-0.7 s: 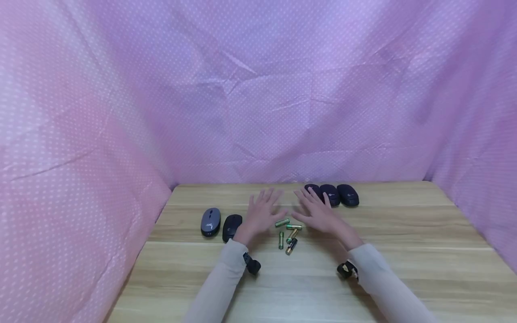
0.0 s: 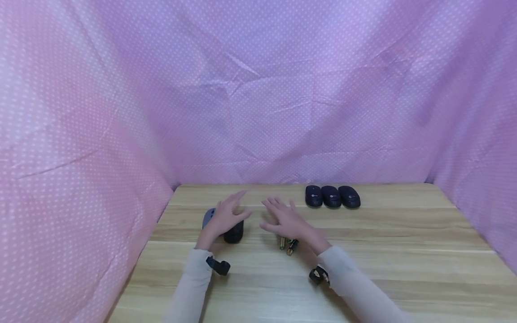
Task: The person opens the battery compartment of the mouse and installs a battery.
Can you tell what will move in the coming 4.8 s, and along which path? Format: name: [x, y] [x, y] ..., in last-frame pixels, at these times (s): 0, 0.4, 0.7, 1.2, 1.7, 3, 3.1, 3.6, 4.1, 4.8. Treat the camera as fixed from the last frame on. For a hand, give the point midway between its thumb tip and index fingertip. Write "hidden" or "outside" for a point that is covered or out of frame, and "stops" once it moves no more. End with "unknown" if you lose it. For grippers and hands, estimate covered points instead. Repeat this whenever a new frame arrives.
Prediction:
black wireless mouse: [233, 231] [233, 231] [233, 228] [242, 227] [254, 219] [316, 220] [315, 218] [312, 210] stops
left hand: [247, 202] [235, 222] [232, 231] [241, 230] [255, 222] [320, 222] [319, 220] [310, 206] stops
right hand: [260, 213] [243, 225] [239, 230] [244, 229] [257, 221] [320, 218] [319, 216] [316, 202] [310, 200] [312, 205]

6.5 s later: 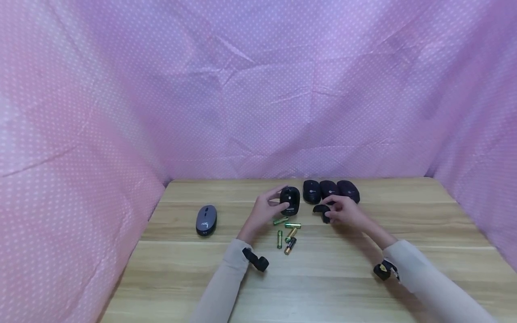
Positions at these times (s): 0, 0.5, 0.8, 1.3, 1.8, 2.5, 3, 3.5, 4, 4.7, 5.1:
green AA battery: [292, 225] [292, 225] [292, 225] [292, 225] [292, 225] [292, 225] [292, 225] [293, 225] [295, 223] [302, 198] [296, 194]
right hand: [323, 211] [323, 214] [325, 216] [324, 214] [310, 214] [299, 226] [298, 228] [298, 227] [300, 223] [304, 194] [299, 189]

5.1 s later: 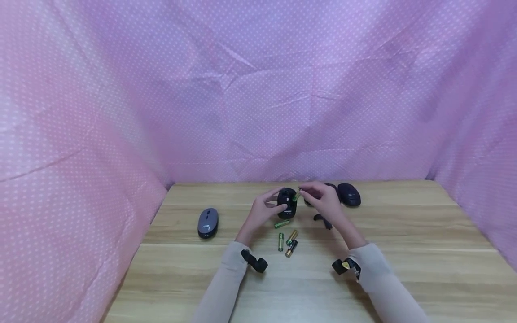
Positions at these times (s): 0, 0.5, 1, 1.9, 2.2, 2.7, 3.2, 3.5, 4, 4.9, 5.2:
right hand: [299, 191] [295, 195] [295, 196] [296, 194] [296, 195] [297, 196] [297, 197] [301, 197] [318, 209] [321, 223] [321, 224]

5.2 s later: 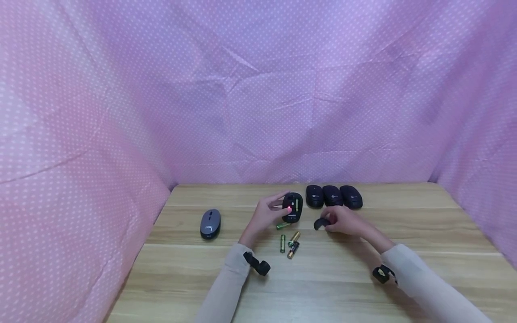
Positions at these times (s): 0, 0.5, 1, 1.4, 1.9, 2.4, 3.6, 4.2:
black battery cover: [322, 223] [320, 226] [316, 215] [310, 197] [301, 190] [298, 188] [297, 189] [296, 192]
right hand: [323, 226] [320, 228] [316, 219] [308, 198] [300, 191] [297, 189] [297, 188] [296, 193]

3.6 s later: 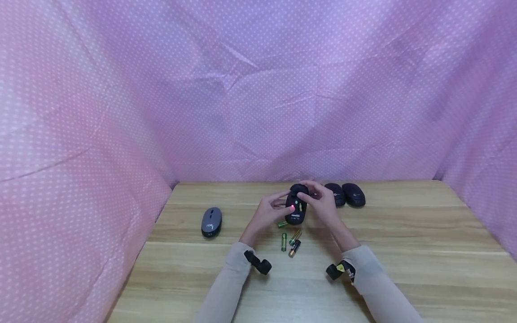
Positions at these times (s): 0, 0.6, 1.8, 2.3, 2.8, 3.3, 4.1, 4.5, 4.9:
black wireless mouse: [296, 208] [296, 211] [293, 203] [293, 205] [293, 206] [290, 204] [286, 196] [279, 202] [268, 210]
left hand: [293, 201] [293, 203] [288, 196] [289, 198] [289, 199] [283, 201] [280, 197] [274, 203] [265, 212]
right hand: [299, 189] [299, 193] [294, 192] [295, 194] [296, 197] [296, 203] [292, 197] [282, 203] [269, 213]

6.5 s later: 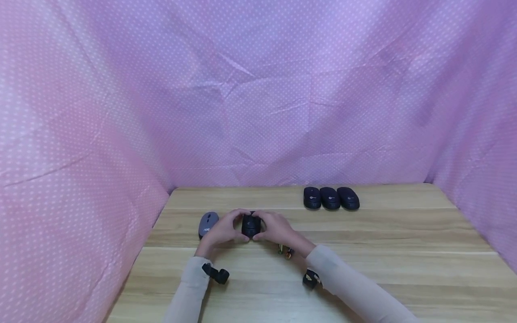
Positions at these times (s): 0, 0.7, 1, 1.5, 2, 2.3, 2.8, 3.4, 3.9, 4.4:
gray wireless mouse: [208, 224] [208, 224] [208, 224] [208, 224] [208, 224] [208, 224] [207, 229] [209, 229] [212, 228] [217, 214]
left hand: [248, 229] [247, 231] [247, 232] [246, 232] [226, 220] [211, 224] [202, 233] [205, 232] [207, 230] [214, 218]
right hand: [250, 228] [250, 231] [251, 231] [249, 230] [232, 223] [225, 225] [215, 232] [213, 234] [213, 232] [219, 219]

